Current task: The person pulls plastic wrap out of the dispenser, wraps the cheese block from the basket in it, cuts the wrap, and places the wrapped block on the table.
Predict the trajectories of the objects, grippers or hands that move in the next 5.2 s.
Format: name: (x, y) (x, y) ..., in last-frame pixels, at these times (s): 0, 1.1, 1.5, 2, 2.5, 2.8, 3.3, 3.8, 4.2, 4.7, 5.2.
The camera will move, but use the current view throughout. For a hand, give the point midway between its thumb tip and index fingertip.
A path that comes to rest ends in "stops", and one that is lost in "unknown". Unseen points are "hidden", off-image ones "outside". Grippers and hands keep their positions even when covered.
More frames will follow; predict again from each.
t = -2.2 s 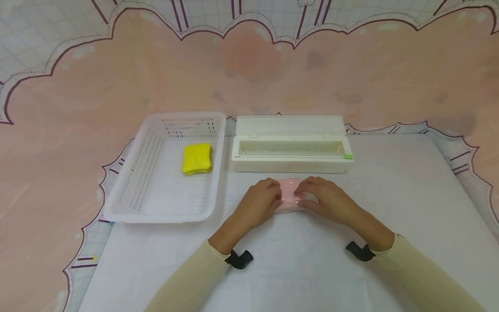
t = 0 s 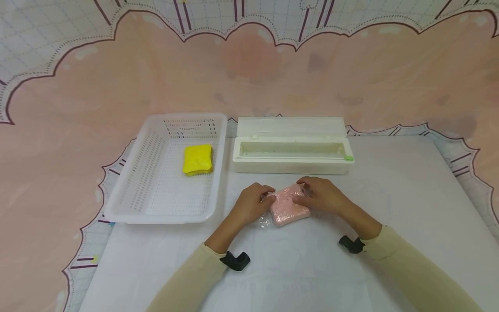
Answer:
left hand: (269, 193) (270, 205) (267, 209) (267, 222) (283, 226) (282, 219) (276, 211) (275, 217) (266, 206) (262, 205) (267, 199)
right hand: (290, 191) (296, 199) (300, 196) (298, 220) (295, 219) (291, 221) (285, 211) (285, 212) (287, 210) (293, 200) (298, 199)

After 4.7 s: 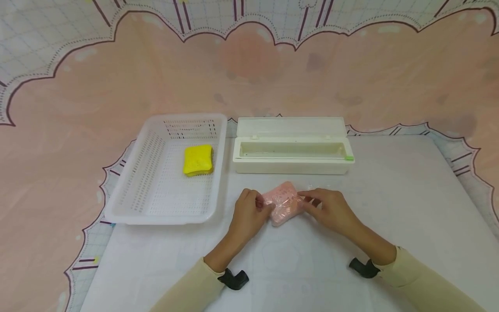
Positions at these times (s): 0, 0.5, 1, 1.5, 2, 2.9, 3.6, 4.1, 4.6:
left hand: (263, 205) (267, 199) (264, 194) (271, 197) (266, 199) (272, 228) (275, 210) (271, 204) (275, 218)
right hand: (294, 200) (299, 199) (299, 200) (297, 203) (295, 206) (285, 223) (286, 213) (283, 212) (285, 218)

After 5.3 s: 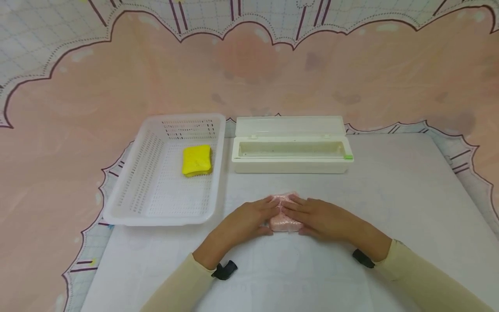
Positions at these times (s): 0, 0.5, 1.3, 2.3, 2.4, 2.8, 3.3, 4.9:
pink cheese block in plastic wrap: (285, 212) (287, 214) (288, 211) (316, 203) (325, 200) (358, 190) (376, 185) (374, 184)
left hand: (272, 220) (275, 210) (276, 201) (297, 195) (304, 192) (336, 184) (356, 188) (354, 188)
right hand: (286, 221) (286, 209) (292, 200) (320, 193) (328, 191) (363, 180) (381, 176) (379, 176)

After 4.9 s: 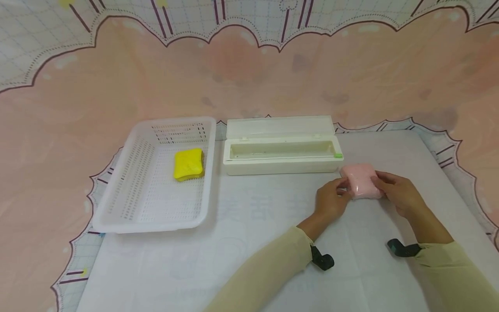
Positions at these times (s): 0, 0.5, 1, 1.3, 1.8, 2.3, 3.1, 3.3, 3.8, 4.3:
left hand: (344, 185) (340, 194) (323, 203) (304, 201) (267, 151) (250, 154) (242, 157) (240, 156) (240, 141) (237, 141)

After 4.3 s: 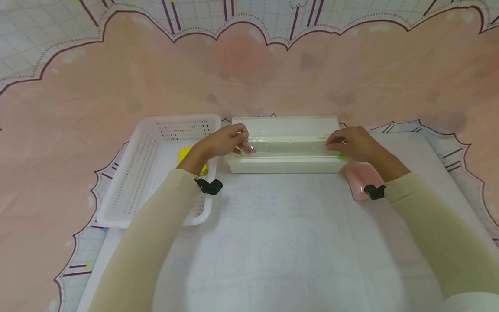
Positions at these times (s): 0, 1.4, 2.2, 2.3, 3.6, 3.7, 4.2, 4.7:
clear plastic wrap sheet: (287, 147) (289, 129) (295, 149) (293, 170) (290, 210) (290, 210) (290, 212) (290, 215)
left hand: (242, 139) (231, 117) (225, 151) (227, 184) (244, 254) (242, 251) (229, 244) (232, 259)
right hand: (322, 146) (339, 112) (376, 135) (367, 164) (329, 238) (330, 237) (332, 236) (335, 246)

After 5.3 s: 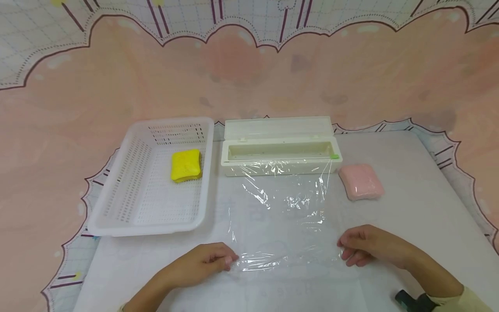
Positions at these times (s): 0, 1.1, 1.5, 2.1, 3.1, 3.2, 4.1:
left hand: (228, 265) (228, 241) (231, 245) (231, 247) (165, 137) (164, 137) (171, 159)
right hand: (335, 245) (317, 234) (324, 238) stops

